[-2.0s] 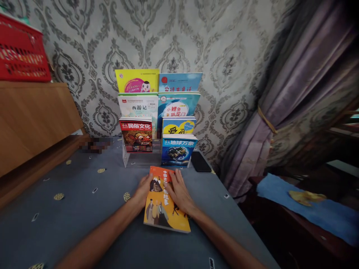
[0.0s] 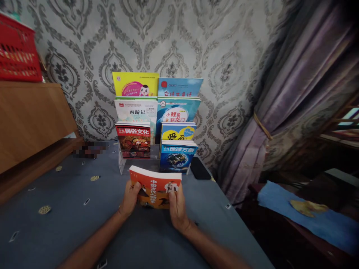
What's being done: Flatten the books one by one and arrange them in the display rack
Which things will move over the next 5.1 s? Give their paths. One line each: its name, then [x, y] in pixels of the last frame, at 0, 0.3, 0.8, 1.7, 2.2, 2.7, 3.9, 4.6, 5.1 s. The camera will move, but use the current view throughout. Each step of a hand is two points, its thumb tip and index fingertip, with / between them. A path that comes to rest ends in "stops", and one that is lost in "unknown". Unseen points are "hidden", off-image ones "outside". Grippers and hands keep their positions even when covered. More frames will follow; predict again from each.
orange book with historical figures: [155, 189] [155, 189] [155, 188] [155, 213] [142, 195] [136, 182] [137, 157] [136, 157] [135, 154]
left hand: [140, 180]/[142, 183] [138, 180]/[143, 182] [134, 173]/[145, 174] [129, 200]/[139, 199] [119, 189]/[128, 188] [120, 190]/[121, 172] [125, 154]/[124, 150] [122, 151]/[124, 155] [123, 148]/[122, 149]
right hand: [170, 190]/[168, 183] [170, 190]/[167, 184] [170, 187]/[164, 183] [174, 224]/[167, 208] [160, 202]/[155, 195] [149, 192]/[148, 178] [148, 160]/[149, 153] [145, 162]/[150, 150] [144, 163]/[150, 149]

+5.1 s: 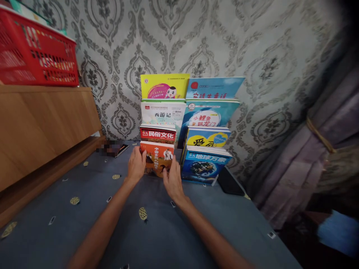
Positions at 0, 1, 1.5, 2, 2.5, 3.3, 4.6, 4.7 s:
left hand: [145, 151]/[144, 151] [144, 152]/[144, 153] [144, 152]/[144, 153] [144, 152]/[144, 151] [147, 158]/[145, 152] [150, 158]/[146, 152] [138, 148]/[138, 148] [139, 148]/[138, 148]
right hand: [165, 169]/[173, 154] [168, 167]/[173, 152] [168, 167]/[173, 151] [167, 167]/[173, 152] [164, 173]/[164, 159] stops

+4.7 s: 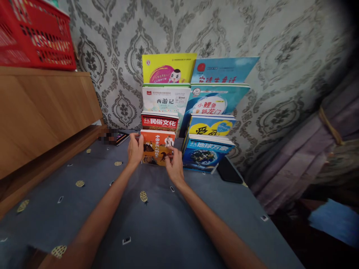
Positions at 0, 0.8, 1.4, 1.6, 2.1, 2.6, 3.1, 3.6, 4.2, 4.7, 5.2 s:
black animal book with lion cover: [115, 137] [115, 137] [115, 137] [115, 137] [116, 136] [115, 136] [113, 141] [114, 143] [113, 168] [109, 175] [125, 202]
left hand: [140, 136]/[140, 136] [139, 136]/[139, 135] [121, 150]/[118, 146] [118, 147]/[118, 141] [118, 144]/[120, 142] [119, 146]/[120, 142] [122, 148]/[117, 142] [118, 149]/[120, 145] [119, 162]/[117, 161] [112, 160]/[112, 155] [126, 180]/[126, 170]
right hand: [168, 157]/[167, 148] [165, 160]/[161, 155] [149, 180]/[144, 180] [149, 180]/[144, 180] [150, 180]/[144, 179] [151, 179]/[145, 178] [151, 179]/[145, 179] [150, 179]/[144, 178] [151, 179]/[145, 178] [151, 179]/[145, 178] [125, 219]/[128, 204]

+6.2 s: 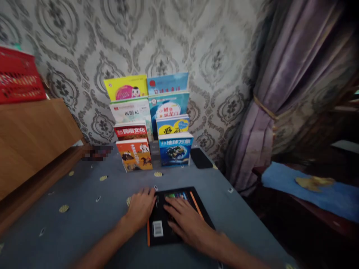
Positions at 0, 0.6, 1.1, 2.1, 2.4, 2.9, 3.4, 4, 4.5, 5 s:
black animal book with lion cover: [177, 216] [173, 214] [174, 214] [175, 232] [181, 247] [191, 252] [182, 198] [185, 203] stops
left hand: [153, 196]/[154, 194] [154, 199]/[159, 192] [163, 203]/[164, 194] [157, 236]/[156, 212] outside/[159, 225] outside/[163, 233] [162, 213]/[170, 221] [163, 198]/[165, 192] [166, 188]/[168, 178] [166, 188]/[169, 181]
right hand: [169, 222]/[162, 207] [174, 215]/[172, 195] [185, 209]/[183, 191] [191, 233]/[187, 208] outside/[194, 234] outside/[211, 238] [201, 198]/[196, 192] [195, 190]/[198, 192] [170, 196]/[164, 182] [194, 182]/[187, 178]

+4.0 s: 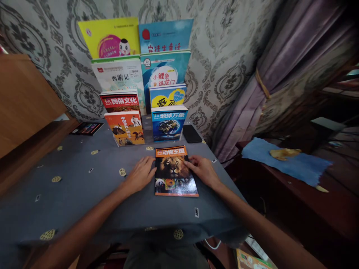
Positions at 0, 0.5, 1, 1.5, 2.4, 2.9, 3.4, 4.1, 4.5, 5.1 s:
black animal book with lion cover: [174, 171] [175, 172] [174, 174] [174, 171] [174, 171] [174, 171] [175, 172] [175, 171] [154, 176] [153, 174]
left hand: [154, 168]/[156, 163] [157, 160]/[160, 151] [158, 160]/[161, 154] [183, 203]/[197, 197] [181, 198]/[188, 192] [182, 196]/[190, 191] [165, 173]/[167, 163] [162, 172]/[164, 161] [167, 169]/[167, 167] [175, 173]/[171, 173]
right hand: [184, 161]/[187, 163] [161, 166]/[156, 155] [184, 154]/[178, 151] [182, 157]/[176, 151] [191, 185]/[185, 173] [184, 159]/[178, 152] [193, 183]/[185, 171] [196, 166]/[192, 162] [177, 183]/[173, 177] [194, 164]/[189, 160]

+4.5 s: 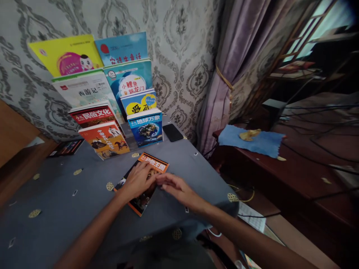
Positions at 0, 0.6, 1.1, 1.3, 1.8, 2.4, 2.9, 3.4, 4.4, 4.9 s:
black animal book with lion cover: [142, 182] [140, 181] [141, 180] [140, 180] [141, 176] [141, 174] [140, 175] [141, 176] [140, 165] [135, 162]
left hand: [153, 173]/[153, 171] [161, 174]/[157, 175] [161, 174]/[158, 176] [162, 178]/[158, 176] [139, 209]/[145, 190] [148, 198]/[151, 190] [151, 200]/[151, 190] [131, 179]/[129, 169] [123, 165]/[126, 159] unknown
right hand: [160, 185]/[157, 180] [177, 162]/[171, 159] [174, 164]/[167, 158] [172, 169]/[166, 166] [157, 162]/[156, 158] [156, 164]/[151, 160] [160, 193]/[153, 190] [156, 188]/[151, 187] [152, 162]/[156, 167] [151, 162]/[152, 168]

